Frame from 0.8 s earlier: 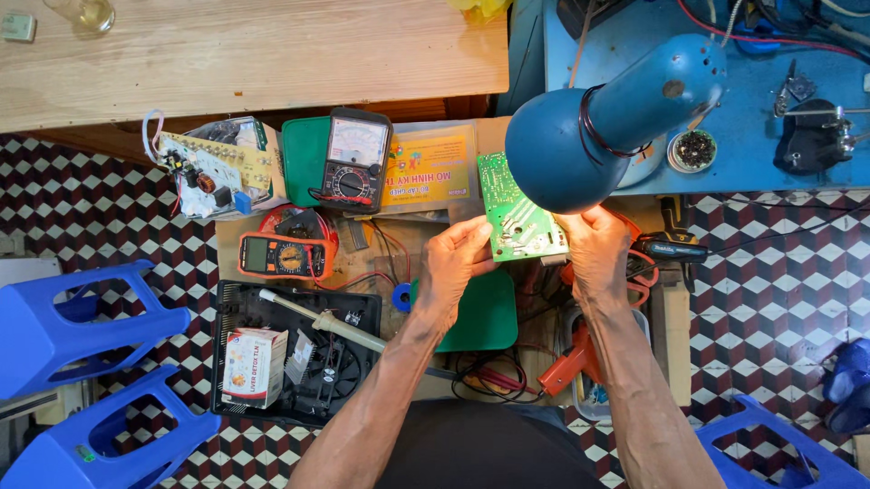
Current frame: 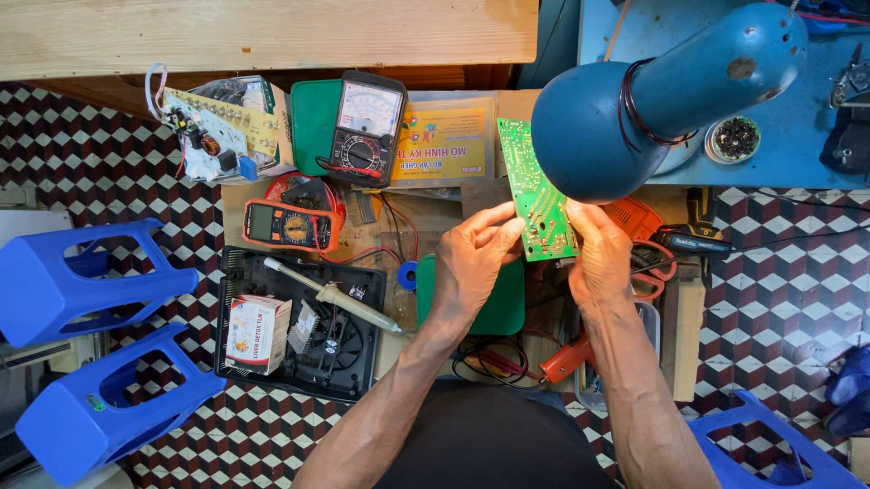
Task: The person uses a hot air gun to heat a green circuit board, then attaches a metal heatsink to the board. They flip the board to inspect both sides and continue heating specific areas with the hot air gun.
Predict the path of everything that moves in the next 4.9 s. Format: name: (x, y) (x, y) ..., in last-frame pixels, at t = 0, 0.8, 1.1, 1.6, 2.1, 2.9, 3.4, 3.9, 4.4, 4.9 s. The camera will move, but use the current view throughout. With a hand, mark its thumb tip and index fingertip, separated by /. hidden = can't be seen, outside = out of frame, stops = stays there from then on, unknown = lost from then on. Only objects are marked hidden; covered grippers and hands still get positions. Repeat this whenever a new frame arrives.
green and yellow circuit board: (534, 192) (531, 198) (529, 198) (524, 200) (523, 198) (508, 212) (494, 216) (527, 204) (540, 215) (550, 220)
left hand: (518, 224)/(521, 204) (508, 234)/(509, 212) (502, 241)/(500, 219) (504, 252)/(499, 229) (505, 251)/(501, 236) (486, 259)/(483, 235) (488, 257)/(486, 236) (507, 241)/(518, 222) (529, 261)/(534, 227) (547, 289)/(542, 241)
right hand: (573, 206)/(563, 195) (571, 210)/(560, 195) (570, 207)/(560, 193) (566, 207)/(557, 196) (567, 211)/(559, 197) (542, 231)/(544, 213) (500, 285)/(505, 254) (543, 266)/(540, 243) (570, 265)/(585, 240) (593, 257)/(594, 244)

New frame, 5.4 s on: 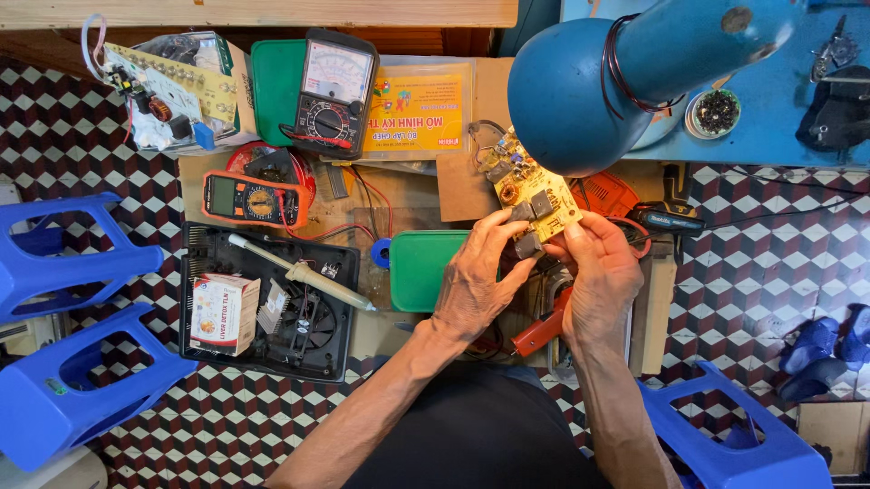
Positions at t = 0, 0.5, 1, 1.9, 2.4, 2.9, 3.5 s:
green and yellow circuit board: (530, 190) (530, 186) (538, 186) (534, 179) (529, 176) (489, 161) (452, 167)
left hand: (531, 265)/(523, 221) (536, 262)/(525, 220) (546, 260)/(534, 217) (561, 235)/(536, 179) (533, 210)/(523, 165) (488, 222)/(478, 167) (419, 215)/(416, 190)
right hand: (574, 226)/(576, 213) (574, 226)/(586, 205) (584, 225)/(595, 203) (589, 190)/(592, 177) (581, 181)/(579, 170) (520, 200)/(519, 177) (491, 193)/(477, 182)

